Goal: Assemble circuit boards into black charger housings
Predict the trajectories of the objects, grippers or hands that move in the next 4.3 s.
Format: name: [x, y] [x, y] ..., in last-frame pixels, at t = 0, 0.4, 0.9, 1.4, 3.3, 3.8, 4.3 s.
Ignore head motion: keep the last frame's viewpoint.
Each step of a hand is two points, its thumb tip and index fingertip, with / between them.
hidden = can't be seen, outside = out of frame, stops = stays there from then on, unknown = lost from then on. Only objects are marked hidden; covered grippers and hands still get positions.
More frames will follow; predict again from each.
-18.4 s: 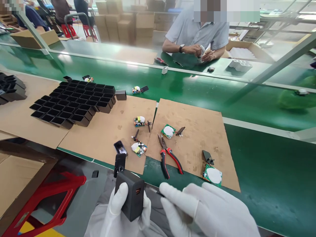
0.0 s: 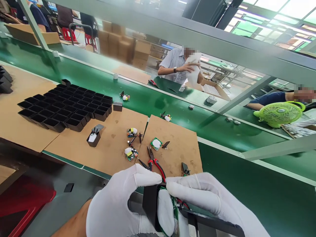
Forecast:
empty black charger housing: [152, 206] [151, 208] [151, 207] [150, 204] [140, 192] [139, 187] [134, 178]
green circuit board with black lid: [168, 211] [166, 212] [165, 210] [161, 208] hidden hidden [132, 161]
left hand: [163, 221]/[159, 179] [165, 225]/[160, 181] [169, 228]/[161, 182] [156, 218]/[160, 183] [153, 205]/[150, 171] [152, 201]/[149, 169] [144, 190]/[140, 162]
right hand: outside/[165, 190] outside/[162, 188] [169, 236]/[165, 191] [158, 221]/[154, 192] unknown

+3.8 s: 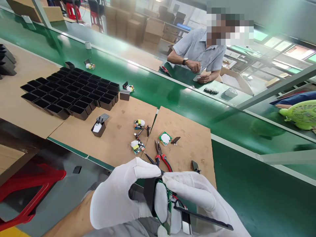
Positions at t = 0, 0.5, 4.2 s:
empty black charger housing: [150, 195] [142, 181] [146, 148]
green circuit board with black lid: hidden [148, 176] [164, 117]
left hand: [164, 213]/[163, 175] [153, 195]/[151, 163] [146, 158]/[149, 132]

